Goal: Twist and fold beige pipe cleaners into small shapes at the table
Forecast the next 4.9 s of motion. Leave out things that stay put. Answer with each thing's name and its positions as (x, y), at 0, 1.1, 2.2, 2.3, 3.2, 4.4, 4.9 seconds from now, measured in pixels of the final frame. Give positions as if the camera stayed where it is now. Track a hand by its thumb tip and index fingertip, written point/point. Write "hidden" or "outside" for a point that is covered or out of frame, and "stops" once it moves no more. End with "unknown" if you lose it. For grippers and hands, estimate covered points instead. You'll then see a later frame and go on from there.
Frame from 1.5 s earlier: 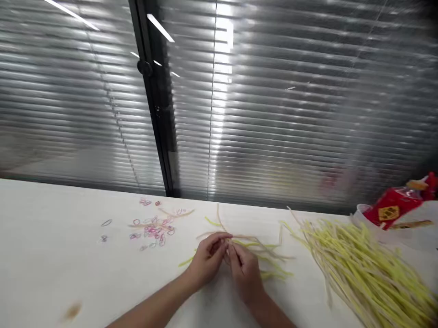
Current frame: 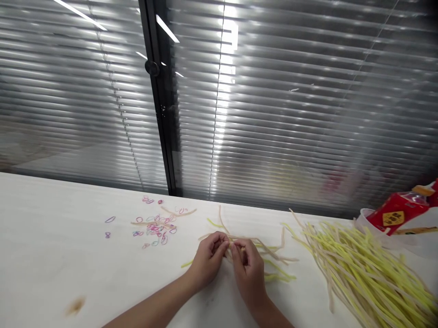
left hand: (229, 241)/(228, 249) (229, 241)/(228, 241) (231, 245)/(227, 241) (231, 244)/(227, 241) (229, 243)/(227, 246) (229, 245)/(229, 239) (228, 241)/(224, 230)

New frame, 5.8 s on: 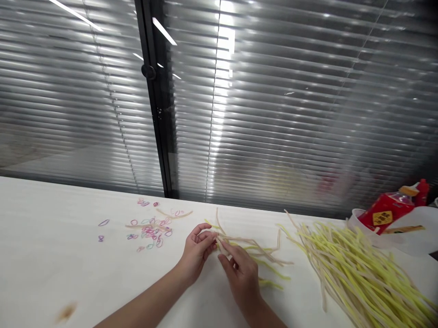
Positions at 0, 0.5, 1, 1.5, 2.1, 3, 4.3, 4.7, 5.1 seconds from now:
beige pipe cleaner: (222, 247) (223, 242) (222, 243) (221, 243) (219, 244) (214, 274) stops
beige pipe cleaner: (257, 248) (257, 248) (257, 248) (257, 248) (257, 248) (250, 243) (250, 235) (253, 228) (241, 234)
left hand: (216, 235)/(210, 228) (216, 234)/(209, 228) (215, 235)/(207, 230) (215, 233)/(207, 231) (213, 232)/(206, 229) (207, 226)/(211, 227) (212, 227)/(216, 231) stops
right hand: (223, 256)/(220, 243) (230, 250)/(225, 239) (228, 249)/(225, 244) (225, 251)/(220, 257) (223, 255)/(219, 261) (231, 252)/(232, 235) (229, 253)/(234, 231) (241, 246)/(251, 230) (239, 245)/(240, 239)

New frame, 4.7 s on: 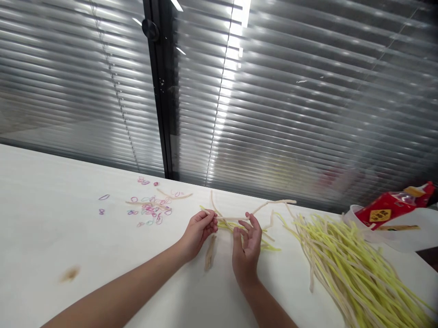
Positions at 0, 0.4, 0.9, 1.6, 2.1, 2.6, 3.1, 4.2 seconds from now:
beige pipe cleaner: (251, 214) (239, 219) (243, 222) (225, 223) (225, 226) (225, 226) (225, 229) (230, 229)
left hand: (214, 212)/(215, 217) (213, 211)/(214, 215) (210, 210)/(213, 214) (212, 211)/(215, 209) (213, 212)/(217, 208) (212, 212)/(214, 214) (213, 212)/(215, 216) (221, 219)/(221, 224)
right hand: (238, 230)/(248, 216) (236, 228)/(236, 224) (241, 227)/(244, 225) (235, 231)/(230, 229) (235, 233)/(230, 233) (234, 231)/(232, 226) (238, 230)/(231, 232) (229, 229)/(229, 226)

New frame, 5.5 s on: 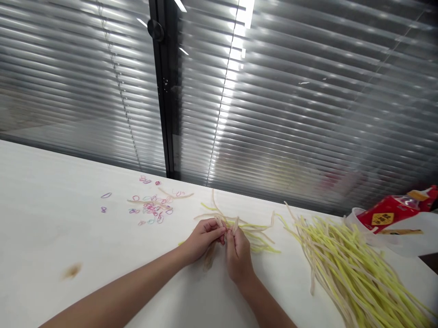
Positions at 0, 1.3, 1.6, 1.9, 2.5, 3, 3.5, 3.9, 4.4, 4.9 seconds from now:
beige pipe cleaner: (231, 228) (225, 232) (222, 231) (221, 232) (221, 230) (221, 229) (222, 231) (223, 235) (223, 236) (224, 231)
left hand: (226, 229)/(225, 235) (227, 237)/(228, 238) (224, 230)/(222, 234) (224, 230)/(222, 236) (224, 227)/(220, 236) (221, 221)/(226, 223) (224, 227)/(224, 233) (226, 226)/(230, 235) stops
right hand: (229, 232)/(225, 239) (222, 240)/(215, 240) (219, 239)/(221, 254) (220, 237)/(220, 253) (221, 236)/(221, 253) (221, 236)/(220, 255) (220, 237)/(221, 252) (219, 238)/(225, 255) (218, 240)/(223, 257) (219, 239)/(220, 254)

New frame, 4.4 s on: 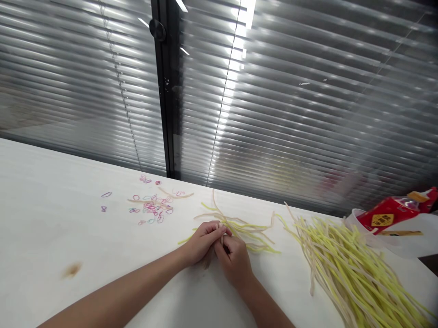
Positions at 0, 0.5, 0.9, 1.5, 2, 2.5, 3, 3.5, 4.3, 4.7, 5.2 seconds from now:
beige pipe cleaner: (222, 236) (224, 231) (224, 229) (236, 226) (248, 227) (249, 236) (244, 239) (241, 239) (239, 234) (236, 233) (236, 231)
left hand: (227, 227)/(232, 237) (226, 226)/(232, 235) (224, 227)/(233, 230) (216, 253)/(232, 238) (216, 255)/(236, 244) (219, 245)/(230, 233) (233, 247)/(237, 251) (229, 236)/(228, 249) (231, 238)/(226, 255) (227, 235)/(219, 254) (229, 233)/(227, 250)
right hand: (218, 240)/(223, 257) (219, 239)/(219, 254) (219, 239)/(221, 254) (235, 231)/(230, 239) (243, 228)/(240, 230) (242, 230)/(238, 244) (236, 235)/(226, 221) (230, 237)/(228, 236) (233, 231)/(232, 235) (231, 233)/(230, 238) (231, 232)/(228, 230)

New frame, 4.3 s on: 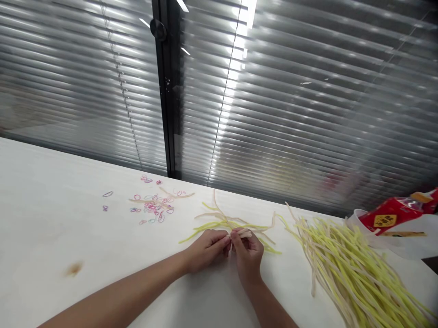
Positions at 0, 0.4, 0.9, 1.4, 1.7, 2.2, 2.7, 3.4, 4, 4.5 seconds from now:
beige pipe cleaner: (240, 234) (237, 233) (237, 231) (238, 233) (237, 236) (237, 240) (235, 244) (236, 232) (228, 230) (223, 226)
left hand: (232, 238)/(227, 255) (227, 235)/(219, 254) (230, 233)/(227, 250) (228, 228)/(223, 246) (227, 228)/(219, 247) (228, 227)/(220, 247) (227, 232)/(215, 249) (224, 223)/(222, 236) (224, 226)/(223, 237) (220, 219)/(215, 232)
right hand: (234, 231)/(233, 235) (232, 233)/(231, 238) (232, 232)/(229, 230) (231, 232)/(231, 229) (227, 235)/(228, 235) (227, 236)/(228, 239) (226, 240)/(225, 243) (235, 228)/(234, 228) (235, 229)/(232, 229) (230, 230)/(227, 227)

